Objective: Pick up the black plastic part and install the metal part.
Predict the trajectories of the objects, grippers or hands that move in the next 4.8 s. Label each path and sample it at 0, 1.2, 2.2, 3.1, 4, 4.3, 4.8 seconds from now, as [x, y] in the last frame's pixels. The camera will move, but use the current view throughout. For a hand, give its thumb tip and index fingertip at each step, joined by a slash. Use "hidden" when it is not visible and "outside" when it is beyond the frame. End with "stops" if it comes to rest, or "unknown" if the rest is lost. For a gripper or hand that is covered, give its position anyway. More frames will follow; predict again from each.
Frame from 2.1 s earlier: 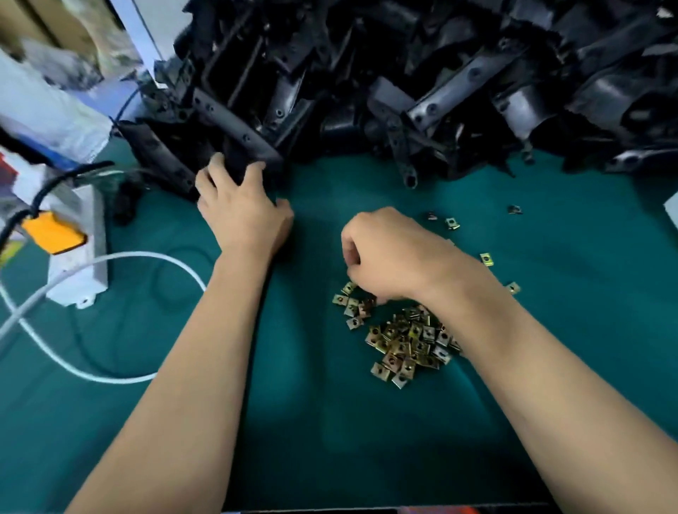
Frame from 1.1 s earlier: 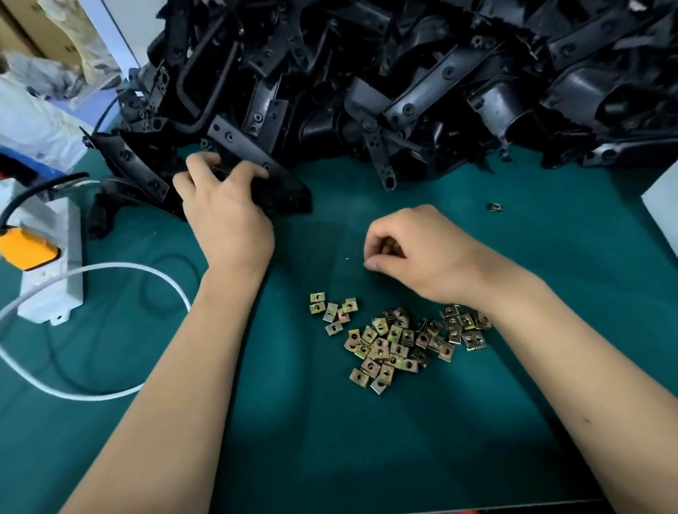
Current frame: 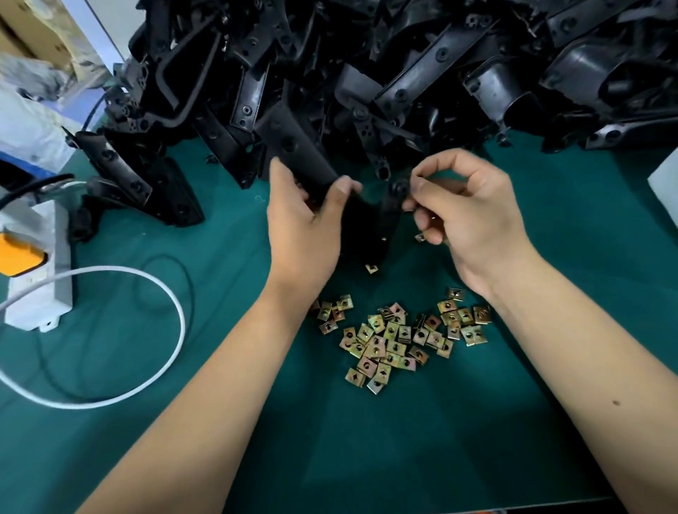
black plastic bracket: [323, 180] [314, 190] [307, 194] [315, 195] [304, 182] [321, 178] [319, 177]
small brass clip nut: [409, 189] [380, 198] [377, 199] [371, 209] [360, 171] [369, 166] [367, 158]
small brass clip nut: hidden [381, 236] [381, 236] [381, 236] [381, 219] [386, 197] [387, 196]
left hand: [342, 179]/[317, 171] [343, 170]/[323, 191] [331, 175]/[307, 195] [332, 187]/[302, 196] [341, 178]/[304, 180] [366, 205]/[331, 176] [364, 202]/[330, 169]
right hand: [411, 189]/[414, 184] [385, 204]/[382, 197] [387, 203]/[381, 201] [380, 214]/[399, 198] [385, 222]/[389, 218] [393, 199]/[386, 191] [395, 198]/[395, 177]

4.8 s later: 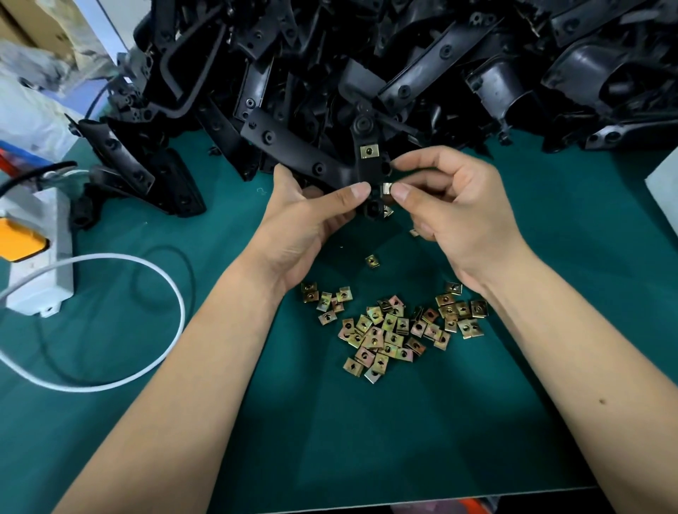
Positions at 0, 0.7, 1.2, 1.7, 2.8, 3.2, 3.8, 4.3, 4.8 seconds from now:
black plastic bracket: [321, 170] [325, 173] [317, 170] [322, 177] [325, 181] [298, 180] [204, 182] [280, 180] [281, 181]
small brass clip nut: [369, 152] [379, 156] [379, 149] [382, 154] [389, 172] [359, 188] [245, 157] [336, 173] [340, 174]
small brass clip nut: [388, 190] [388, 195] [387, 188] [388, 192] [379, 207] [371, 206] [358, 206] [347, 206] [343, 214]
left hand: [365, 195]/[332, 162] [373, 196]/[337, 172] [364, 204]/[329, 172] [373, 203]/[340, 181] [376, 214]/[374, 189] [338, 154]/[350, 183] [246, 158]/[243, 181] [319, 165]/[320, 178] [319, 165]/[320, 187]
right hand: [396, 192]/[397, 171] [396, 195]/[407, 175] [396, 186]/[394, 192] [394, 189]/[395, 202] [381, 205]/[368, 213] [342, 219]/[346, 236] [430, 155]/[429, 182] [354, 210]/[351, 214] [355, 217]/[348, 221]

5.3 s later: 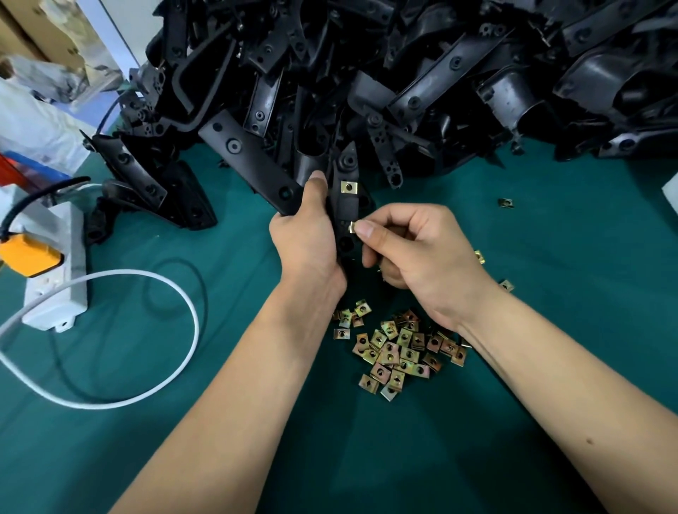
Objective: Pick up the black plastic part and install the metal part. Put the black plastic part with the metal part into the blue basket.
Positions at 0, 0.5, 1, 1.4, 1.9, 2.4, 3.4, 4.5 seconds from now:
black plastic bracket: [290, 196] [298, 196] [288, 197] [370, 166] outside outside hidden hidden
left hand: [324, 178]/[325, 197] [330, 181]/[335, 194] [314, 167]/[321, 191] [392, 131]/[389, 152] unknown
right hand: [363, 228]/[359, 243] [360, 229]/[364, 246] [388, 191]/[359, 219] [428, 183]/[438, 186] outside outside [534, 236]/[543, 257] [375, 280]/[376, 279]

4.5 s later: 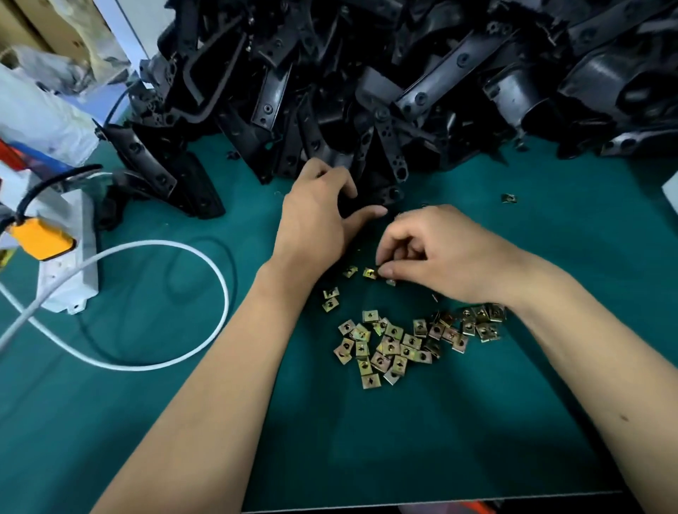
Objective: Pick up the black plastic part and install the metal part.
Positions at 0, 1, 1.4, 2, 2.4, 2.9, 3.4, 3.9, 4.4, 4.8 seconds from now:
black plastic bracket: [331, 161] [357, 186] [346, 166] [374, 206] [364, 205] [375, 213] [391, 213] [407, 215] [403, 211] [365, 201]
small brass clip nut: [381, 269] [398, 218] [411, 218] [423, 207] [413, 207] [413, 203] [414, 190] [415, 186] [413, 183] [370, 173]
left hand: [381, 208]/[350, 196] [362, 190]/[350, 193] [311, 212]/[343, 173] [394, 229]/[402, 174] [369, 209]/[363, 184] [405, 253]/[383, 162] [439, 272]/[389, 147] [453, 270]/[403, 147] [446, 255]/[396, 140] [400, 244]/[346, 136]
right hand: [380, 270]/[380, 269] [402, 219]/[402, 224] [416, 218]/[398, 219] [413, 212]/[424, 202] [412, 218]/[406, 195] [416, 207]/[409, 194] [419, 186]/[413, 200] [420, 181]/[422, 203] [420, 188]/[421, 201] [416, 269]/[416, 256]

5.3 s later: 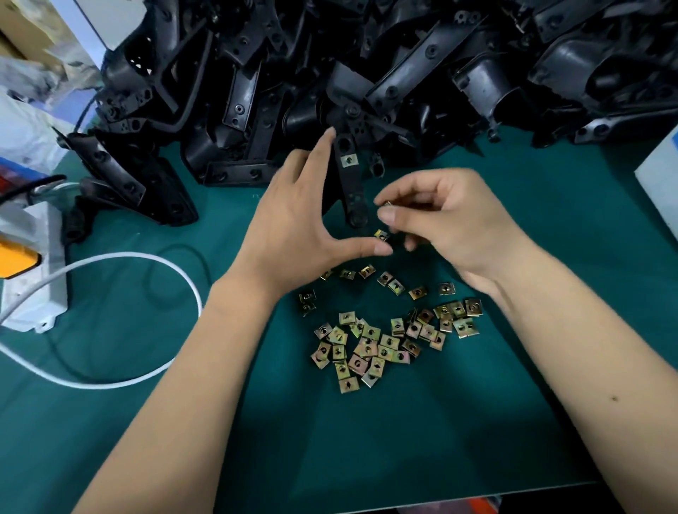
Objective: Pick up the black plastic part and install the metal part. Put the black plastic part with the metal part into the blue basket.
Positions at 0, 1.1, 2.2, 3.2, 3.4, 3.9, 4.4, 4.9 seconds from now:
black plastic bracket: [347, 189] [361, 193] [365, 196] outside outside outside hidden hidden
small brass clip nut: [350, 160] [365, 166] [374, 175] hidden hidden hidden hidden hidden
small brass clip nut: [386, 206] [378, 204] [368, 212] hidden hidden hidden hidden hidden
left hand: [392, 245]/[325, 131] [404, 249]/[340, 129] [395, 236]/[343, 139] unknown
right hand: [381, 218]/[380, 208] [375, 209]/[377, 202] [367, 211]/[377, 192] unknown

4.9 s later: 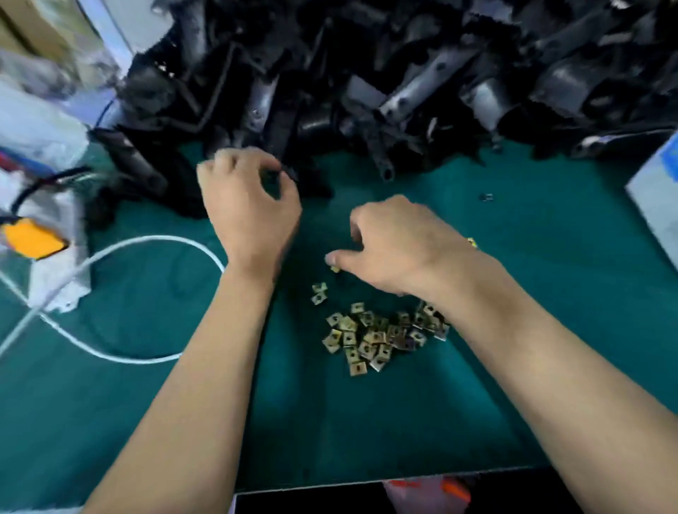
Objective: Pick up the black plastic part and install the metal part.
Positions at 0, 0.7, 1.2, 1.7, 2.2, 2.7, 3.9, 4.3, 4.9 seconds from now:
black plastic bracket: [265, 175] [249, 134] [250, 160] [304, 197] [319, 246] [319, 244] [304, 228] [301, 220] [271, 203]
small brass clip nut: hidden hidden [357, 234] [387, 189] [387, 192] [376, 201] [339, 184] [329, 170] [266, 138]
left hand: [279, 175]/[276, 170] [269, 153]/[246, 153] [259, 158]/[264, 147] [306, 172]/[321, 147] [345, 218]/[365, 208] [350, 215]/[366, 211] [341, 215]/[338, 201] [340, 208]/[331, 190] [286, 166]/[286, 164]
right hand: [322, 256]/[361, 244] [305, 277]/[309, 273] [353, 243]/[350, 232] [397, 195]/[389, 184] [386, 201]/[390, 193] [375, 215]/[380, 198] [411, 192]/[403, 200] [368, 242]/[379, 234] [322, 273]/[316, 252]

